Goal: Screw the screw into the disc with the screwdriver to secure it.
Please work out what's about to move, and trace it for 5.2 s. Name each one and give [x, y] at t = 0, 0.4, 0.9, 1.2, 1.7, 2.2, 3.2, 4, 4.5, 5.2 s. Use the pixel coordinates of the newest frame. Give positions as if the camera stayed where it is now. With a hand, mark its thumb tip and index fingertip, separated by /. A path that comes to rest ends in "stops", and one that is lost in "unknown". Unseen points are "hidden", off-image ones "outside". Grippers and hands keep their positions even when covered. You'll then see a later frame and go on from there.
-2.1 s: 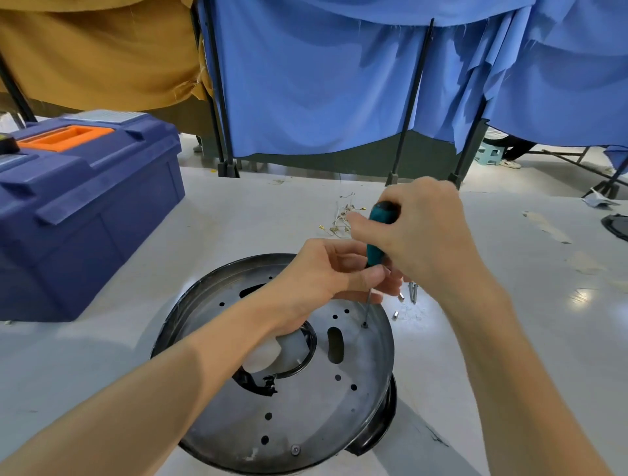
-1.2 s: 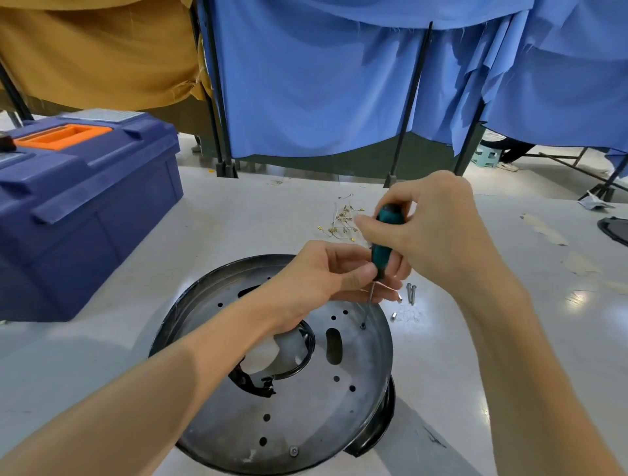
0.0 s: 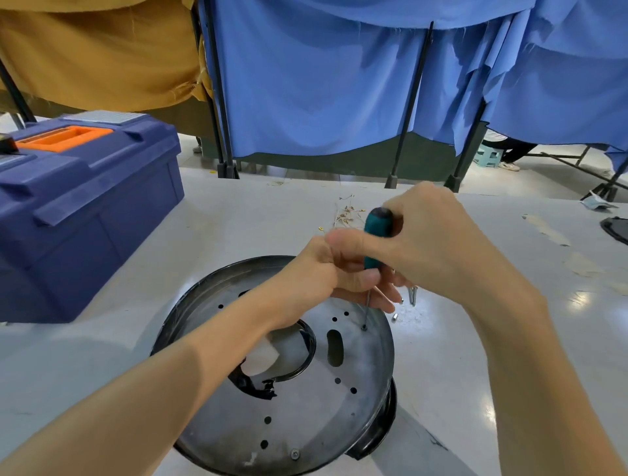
teal-handled screwdriver: [373, 261] [372, 258] [381, 259] [373, 262] [374, 262] [382, 264] [379, 260] [378, 261] [386, 266] [377, 262]
left hand: [378, 277]/[392, 275] [384, 275]/[387, 262] [383, 279]/[378, 261] [366, 270]/[387, 264] [370, 265]/[389, 269] [374, 264]/[391, 273] [379, 276]/[387, 263] [374, 266]/[393, 267] [379, 272]/[396, 267] [376, 279]/[386, 271]
right hand: [328, 226]/[378, 236] [352, 223]/[383, 238] [364, 210]/[385, 219] [349, 229]/[355, 212] [353, 228]/[359, 217] [365, 225]/[366, 222] [351, 214]/[376, 226] [363, 230]/[373, 218] [364, 225]/[373, 227] [343, 218]/[396, 243]

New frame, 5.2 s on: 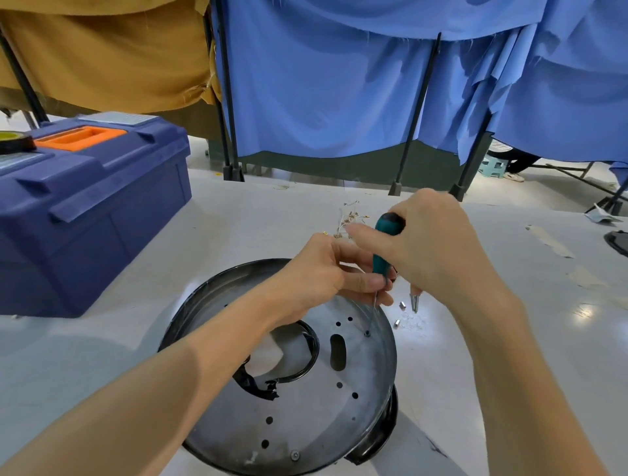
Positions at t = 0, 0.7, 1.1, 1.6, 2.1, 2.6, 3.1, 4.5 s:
teal-handled screwdriver: [381, 267] [379, 266] [386, 267] [401, 257] [439, 255] [422, 315] [429, 321] [422, 336]
round metal disc with black plastic base: [278, 365] [278, 365] [278, 365] [278, 365] [278, 365] [278, 365] [275, 368] [260, 293]
left hand: [380, 283]/[389, 276] [375, 280]/[393, 278] [345, 330]/[348, 327] [340, 330]/[341, 329] [367, 326]/[377, 322] [350, 320]/[357, 327] [408, 342]/[356, 342] [299, 346]/[332, 313]
right hand: [349, 223]/[400, 248] [354, 228]/[374, 229] [358, 217]/[396, 241] [381, 201]/[415, 234] [410, 248]/[415, 264] [379, 293]/[374, 308] [368, 292]/[384, 315] [362, 306]/[371, 326]

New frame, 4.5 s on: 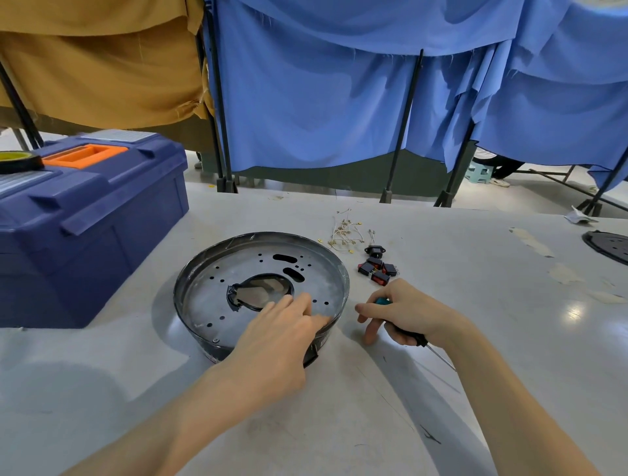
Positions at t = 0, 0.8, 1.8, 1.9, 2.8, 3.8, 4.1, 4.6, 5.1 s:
teal-handled screwdriver: [414, 334] [383, 325] [386, 291] [385, 276] [442, 298] [442, 299] [440, 298] [441, 298] [448, 307]
round metal disc with black plastic base: [262, 296] [262, 287] [285, 253] [287, 245] [317, 280] [316, 299] [315, 298] [317, 292] [265, 266]
left hand: [299, 347]/[329, 314] [301, 342]/[313, 315] [299, 258]/[309, 241] [296, 251]/[313, 229] [242, 263]/[259, 257] [232, 301]/[258, 283] [222, 311]/[254, 285] [219, 315]/[253, 282] [173, 295]/[198, 265]
right hand: [357, 307]/[367, 327] [344, 342]/[350, 333] [357, 300]/[364, 295] [347, 278]/[355, 274] [388, 250]/[390, 249] [392, 269]/[392, 260] [397, 265]/[390, 254] [405, 268]/[394, 251] [393, 299]/[395, 294]

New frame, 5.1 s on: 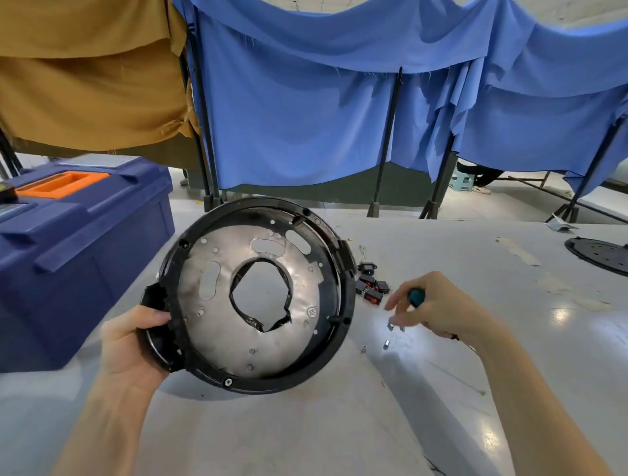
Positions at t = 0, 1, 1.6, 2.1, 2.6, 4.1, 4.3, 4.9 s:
teal-handled screwdriver: [444, 327] [375, 324] [439, 256] [350, 257] [341, 264] [316, 320] [310, 320] [311, 317]
round metal disc with black plastic base: [255, 295] [266, 295] [285, 295] [295, 293] [304, 295] [313, 292] stops
small silver hex nut: [364, 348] hidden [414, 263] [289, 246] [296, 243] [307, 233] [306, 234] hidden
left hand: [157, 335]/[185, 298] [186, 317]/[201, 303] [213, 316]/[232, 280] [240, 314]/[265, 269] [244, 315]/[271, 272] [258, 312]/[283, 264] [257, 310]/[282, 265] [257, 307]/[282, 265]
right hand: [388, 321]/[389, 314] [362, 346]/[366, 343] [411, 263]/[416, 267] [288, 249]/[296, 248] [299, 244]/[301, 246] [304, 235]/[300, 239] [305, 236]/[300, 238] [300, 235]/[307, 246]

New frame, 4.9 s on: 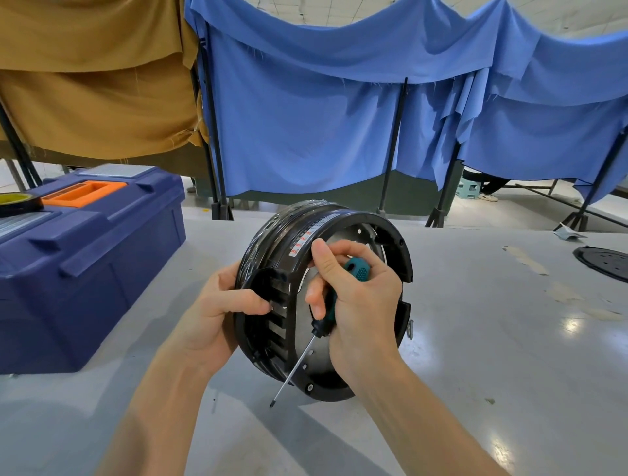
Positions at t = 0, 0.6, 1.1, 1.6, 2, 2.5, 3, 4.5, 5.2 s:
teal-handled screwdriver: [323, 324] [351, 314] [354, 336] [367, 383] [385, 406] [388, 419] [403, 406] [374, 304] [352, 299]
round metal disc with black plastic base: [323, 299] [321, 285] [289, 248] [263, 294] [269, 310] [277, 327] [278, 333] stops
left hand: [270, 313]/[294, 273] [283, 307]/[301, 263] [276, 269]/[286, 240] [292, 333]/[287, 316] [304, 364]/[326, 330] [309, 383]/[351, 328] [312, 393]/[352, 338] [334, 381]/[347, 334] [333, 380]/[347, 334]
right hand: [313, 244]/[319, 255] [337, 236]/[335, 239] [335, 242]/[333, 229] [337, 335]/[328, 320] [345, 358]/[334, 350] [349, 373]/[361, 366] [365, 355]/[378, 352] [391, 232]/[387, 265] [366, 248]/[339, 267]

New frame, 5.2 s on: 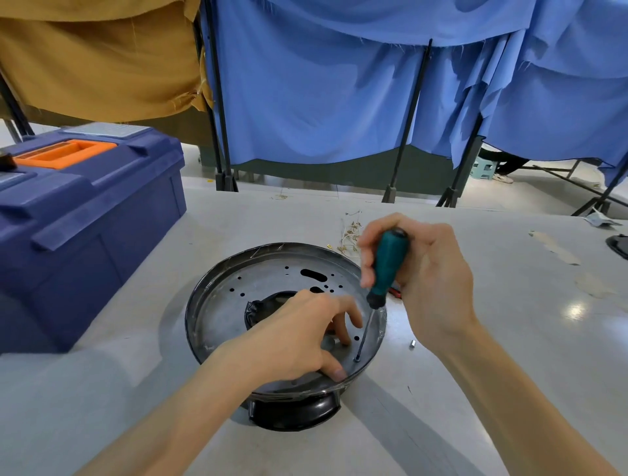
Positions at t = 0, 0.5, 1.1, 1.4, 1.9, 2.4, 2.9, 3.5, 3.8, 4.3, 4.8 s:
teal-handled screwdriver: [379, 291] [374, 296] [375, 292] [373, 295] [371, 296] [381, 295] [373, 296] [375, 299] [382, 292] [393, 291] [400, 284]
round metal disc with black plastic base: [286, 327] [286, 329] [286, 329] [286, 329] [286, 329] [286, 329] [286, 329] [288, 325] [286, 327] [287, 368] [306, 389]
silver screw: [357, 358] [356, 361] [359, 364] [359, 364] [358, 365] [358, 365] [357, 365] [359, 364] [359, 359] [386, 360] [395, 357]
left hand: [346, 375]/[364, 325] [378, 315]/[363, 300] [390, 319]/[371, 275] [380, 322]/[369, 274] [384, 320]/[364, 308] [389, 314]/[375, 292] [372, 325]/[365, 290] [317, 269]/[319, 227] [289, 260]/[279, 241] [249, 301]/[221, 282] [239, 329]/[202, 313]
right hand: [398, 229]/[364, 252] [368, 250]/[370, 247] [363, 225]/[393, 260] [361, 244]/[362, 255] [329, 245]/[354, 260] [348, 236]/[409, 278] [357, 255]/[384, 264] [358, 245]/[379, 263] [367, 241]/[387, 258] [372, 240]/[392, 250] [380, 231]/[399, 248]

